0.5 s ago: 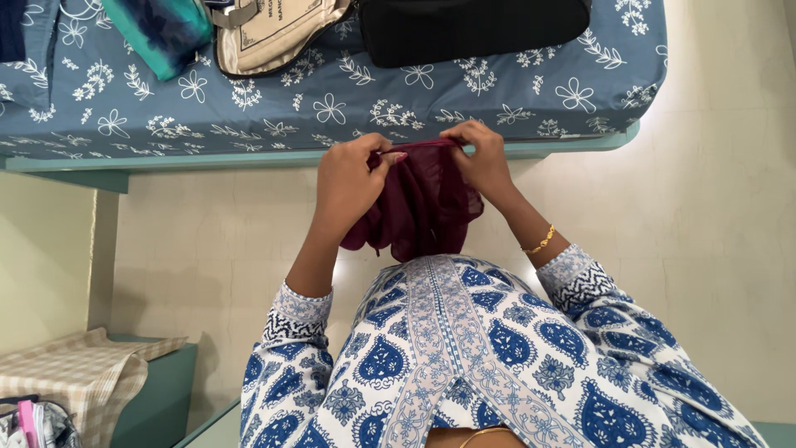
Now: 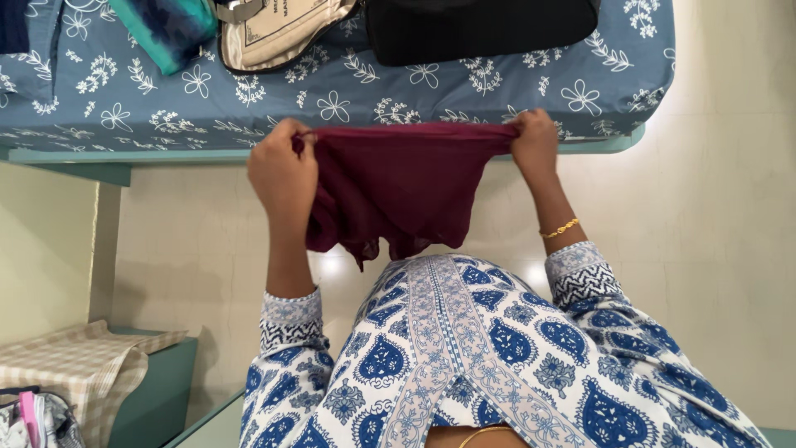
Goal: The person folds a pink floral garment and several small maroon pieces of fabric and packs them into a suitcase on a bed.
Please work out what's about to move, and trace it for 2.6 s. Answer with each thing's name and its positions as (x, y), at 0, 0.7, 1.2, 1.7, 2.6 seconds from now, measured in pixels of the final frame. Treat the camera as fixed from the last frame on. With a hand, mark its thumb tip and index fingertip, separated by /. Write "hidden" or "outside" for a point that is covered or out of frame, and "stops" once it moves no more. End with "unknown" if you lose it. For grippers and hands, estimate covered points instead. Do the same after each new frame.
maroon fabric piece: (398, 184) (395, 188) (393, 191) (399, 193) (437, 184)
left hand: (319, 135)/(312, 137) (297, 146)/(289, 148) (284, 147)/(280, 150) (336, 152)/(329, 150) (394, 141)/(377, 116)
right hand: (515, 133)/(507, 123) (501, 135)/(497, 131) (500, 142)/(502, 135) (479, 174)/(478, 164) (486, 176)/(487, 172)

